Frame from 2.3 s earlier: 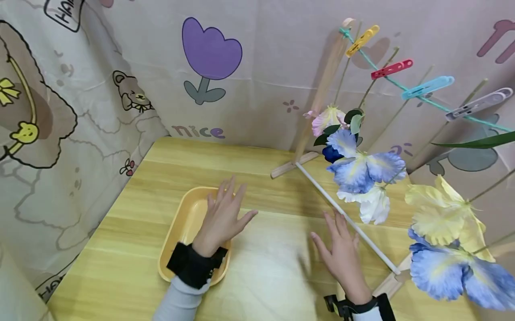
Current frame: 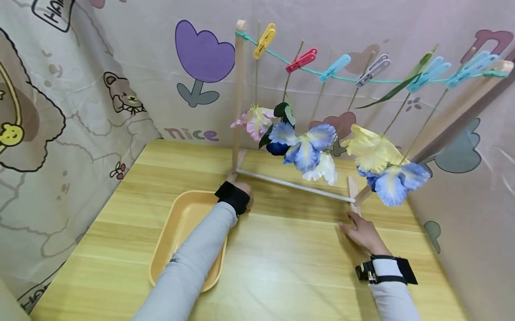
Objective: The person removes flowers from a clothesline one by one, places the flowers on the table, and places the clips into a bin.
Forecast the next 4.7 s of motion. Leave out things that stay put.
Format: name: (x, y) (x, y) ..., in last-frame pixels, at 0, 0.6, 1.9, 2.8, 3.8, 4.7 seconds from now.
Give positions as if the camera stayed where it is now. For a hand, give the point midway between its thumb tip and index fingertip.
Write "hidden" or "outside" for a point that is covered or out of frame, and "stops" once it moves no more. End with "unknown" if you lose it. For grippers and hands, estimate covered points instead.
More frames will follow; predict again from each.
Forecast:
yellow clothespin: (265, 41) (265, 41) (265, 41) (257, 29) (253, 8) hidden
pink flower: (255, 120) (255, 120) (255, 120) (240, 130) (230, 172) (241, 256)
left hand: (249, 207) (247, 207) (251, 73) (264, 30) (269, 7) (196, 234)
right hand: (350, 220) (344, 207) (263, 141) (242, 90) (238, 135) (244, 229)

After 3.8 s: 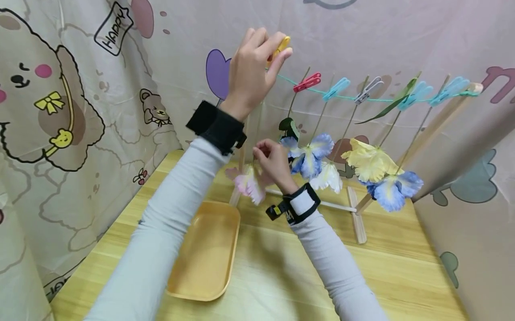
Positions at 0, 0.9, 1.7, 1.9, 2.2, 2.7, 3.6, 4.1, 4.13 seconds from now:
yellow clothespin: (281, 46) hidden hidden (199, 246) stops
pink flower: (249, 182) (252, 265) stops
dark blue rose: (288, 141) (288, 141) (288, 141) (288, 141) (288, 141) (288, 141) (271, 158) (271, 166) (272, 167)
left hand: (293, 44) (211, 240) (210, 244) (218, 231) (240, 190) (301, 93) (319, 78) (316, 84) (316, 85)
right hand: (257, 149) (256, 239) (251, 240) (253, 240) (259, 226) (295, 137) (285, 118) (283, 124) (283, 124)

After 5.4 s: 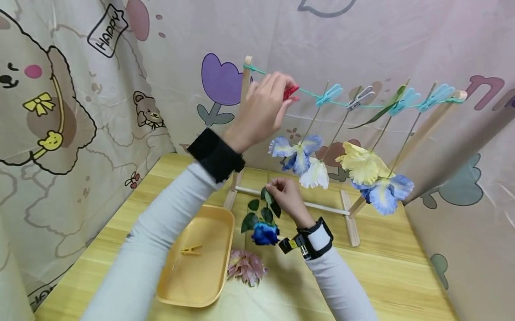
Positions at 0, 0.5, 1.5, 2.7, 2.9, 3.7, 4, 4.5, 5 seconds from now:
red clothespin: (290, 92) (232, 197) (213, 243) (209, 243) stops
light blue clothespin: (329, 95) (329, 95) (329, 95) (329, 95) (329, 95) (333, 95) (335, 96) (336, 97) (340, 78)
dark blue rose: (265, 232) (274, 271) (266, 274) (278, 275) stops
light blue iris flower: (296, 152) (296, 152) (296, 152) (296, 152) (296, 152) (296, 172) (297, 173) (297, 172) (295, 184)
left hand: (298, 94) (236, 202) (213, 245) (289, 154) (317, 119) (340, 86) (343, 91) (345, 92) (347, 75)
right hand: (271, 188) (277, 231) (271, 243) (301, 185) (317, 153) (307, 146) (309, 147) (308, 150) (302, 161)

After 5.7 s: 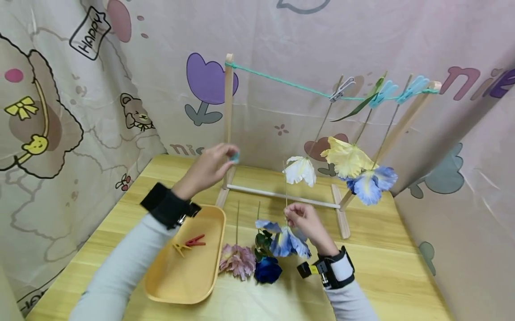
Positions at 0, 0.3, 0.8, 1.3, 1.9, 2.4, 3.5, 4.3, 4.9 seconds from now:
light blue clothespin: (234, 157) (208, 210) hidden hidden (197, 242) stops
gray clothespin: (342, 88) (342, 88) (342, 88) (342, 88) (342, 88) (342, 88) (348, 89) (356, 72) (319, 95)
light blue iris flower: (283, 239) (287, 258) (285, 262) (285, 262) (291, 260) stops
white flower: (299, 170) (299, 170) (299, 170) (299, 170) (299, 170) (299, 170) (296, 176) (299, 182) (307, 224)
left hand: (240, 159) (213, 215) (204, 248) (200, 249) (235, 212) (329, 117) (354, 91) (361, 76) (324, 98)
right hand: (289, 216) (290, 237) (286, 245) (285, 245) (307, 211) (323, 158) (308, 157) (309, 160) (309, 200)

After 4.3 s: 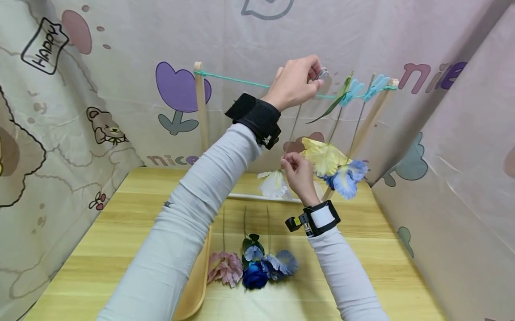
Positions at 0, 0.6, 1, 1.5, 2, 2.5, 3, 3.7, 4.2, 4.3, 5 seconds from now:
gray clothespin: (321, 74) (286, 98) (225, 176) (190, 247) (189, 257) (199, 260) (199, 260) (199, 260) hidden hidden hidden
white flower: (274, 185) (285, 226) (295, 259) (295, 272) (291, 275) (294, 277) stops
left hand: (326, 77) (293, 100) (229, 183) (189, 255) (187, 266) (191, 260) (244, 205) (353, 84) (357, 87) (356, 89) (364, 98)
right hand: (287, 161) (290, 199) (296, 232) (292, 249) (288, 254) (291, 253) (306, 244) (334, 161) (332, 141) (333, 138) (330, 140)

